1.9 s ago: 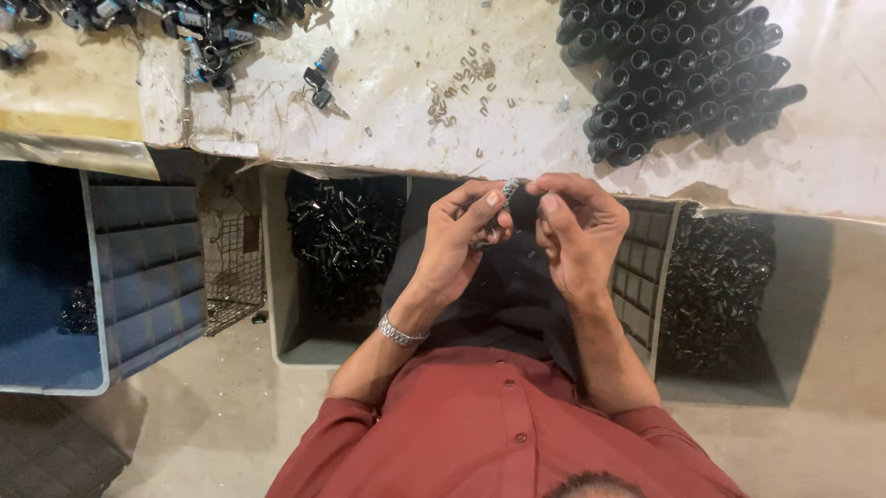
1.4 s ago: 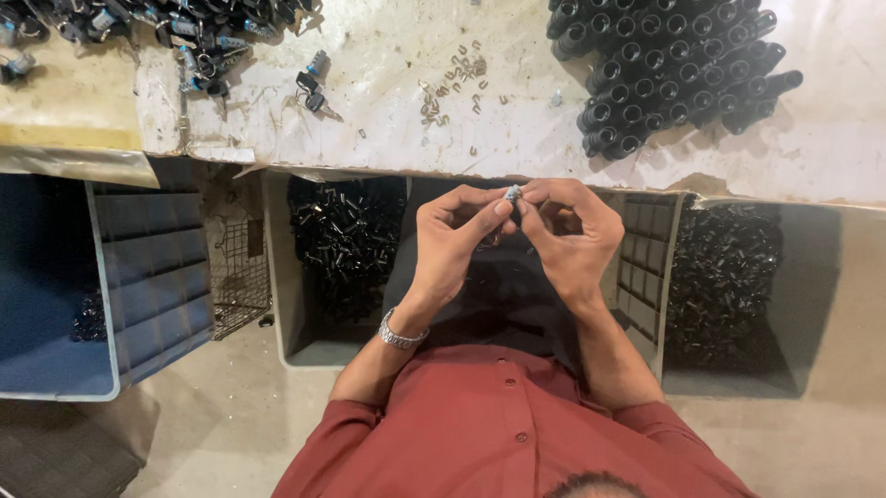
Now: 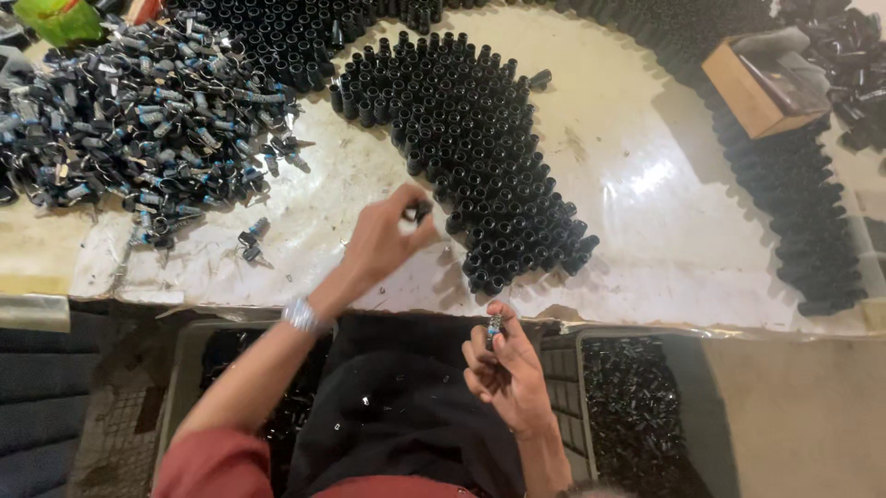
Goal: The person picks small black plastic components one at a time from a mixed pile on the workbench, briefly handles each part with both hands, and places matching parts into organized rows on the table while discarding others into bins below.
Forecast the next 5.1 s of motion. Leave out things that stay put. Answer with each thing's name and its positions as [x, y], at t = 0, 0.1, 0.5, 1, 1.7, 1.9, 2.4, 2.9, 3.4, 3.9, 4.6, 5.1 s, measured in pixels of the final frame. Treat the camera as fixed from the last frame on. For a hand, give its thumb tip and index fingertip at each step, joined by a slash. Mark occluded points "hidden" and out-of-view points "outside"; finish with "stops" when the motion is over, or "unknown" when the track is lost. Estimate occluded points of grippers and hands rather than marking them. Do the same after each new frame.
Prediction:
lock cylinder with key: [494, 329] [486, 316] [452, 328] [413, 331] hidden hidden hidden hidden hidden hidden hidden hidden
black cylindrical lock housing: [417, 212] [408, 257] [431, 315] [407, 323] hidden hidden hidden hidden hidden hidden hidden hidden
lock cylinder with key: [253, 238] [253, 238] [253, 238] [253, 238] [286, 241] [281, 242] [280, 234] [293, 215] [287, 225] [282, 224] [346, 289] [410, 318]
left hand: [433, 224]/[427, 206] [432, 255]/[432, 237] [434, 327]/[452, 297] [394, 351]/[391, 295] [277, 257]/[282, 232] [280, 258]/[277, 237] [296, 231]/[285, 212] [300, 227]/[293, 211] [293, 241]/[285, 223] [290, 238]/[281, 220] [353, 291]/[343, 271] [396, 334]/[403, 316]
right hand: [502, 332]/[486, 307] [497, 326]/[482, 296] [460, 334]/[457, 319] [413, 341]/[418, 331] [390, 296]/[384, 276] [381, 295]/[370, 270] [362, 295]/[350, 264] [380, 292]/[370, 268] [383, 292]/[378, 273] [386, 285]/[384, 267] [405, 302]/[406, 283] [426, 324]/[431, 318]

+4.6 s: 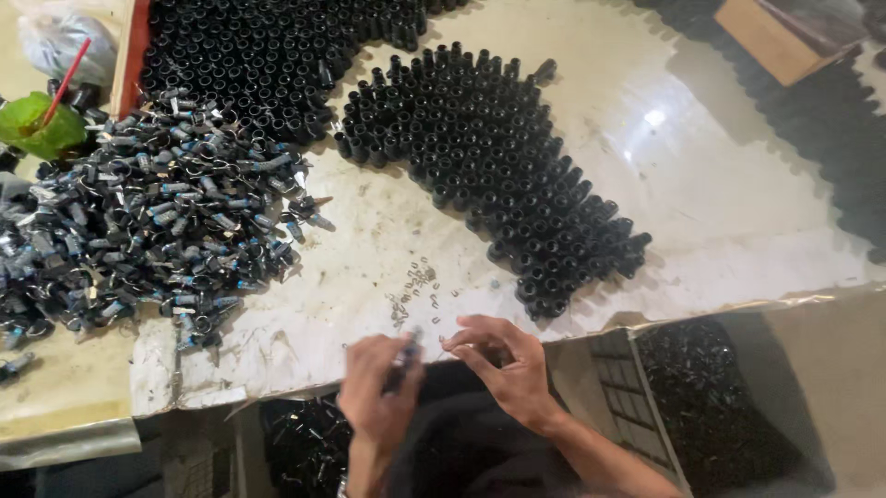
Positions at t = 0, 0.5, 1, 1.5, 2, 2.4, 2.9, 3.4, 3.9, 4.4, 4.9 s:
lock cylinder with key: [406, 356] [481, 376] [516, 375] [569, 373] [522, 357] hidden hidden hidden hidden hidden hidden
black cylindrical lock housing: hidden hidden hidden [428, 203] [471, 352] [492, 385] hidden hidden hidden hidden hidden
lock cylinder with key: hidden hidden hidden hidden hidden hidden hidden hidden [467, 362] [484, 370] [494, 393]
left hand: [408, 349]/[395, 334] [468, 391]/[473, 375] [496, 402]/[514, 380] [437, 210]/[417, 201] [481, 353]/[462, 352] [484, 410]/[496, 364] [356, 454]/[364, 428] [345, 253]/[345, 238] [462, 369]/[465, 367] [474, 375]/[470, 382] [488, 398]/[480, 400]
right hand: [462, 347]/[460, 330] [491, 368]/[496, 363] [521, 368]/[520, 354] [568, 366]/[556, 353] [527, 363]/[516, 352] [502, 408]/[498, 395] [428, 376]/[422, 325] [524, 359]/[525, 352] [481, 364]/[482, 356] [497, 368]/[499, 362] [502, 385]/[496, 364]

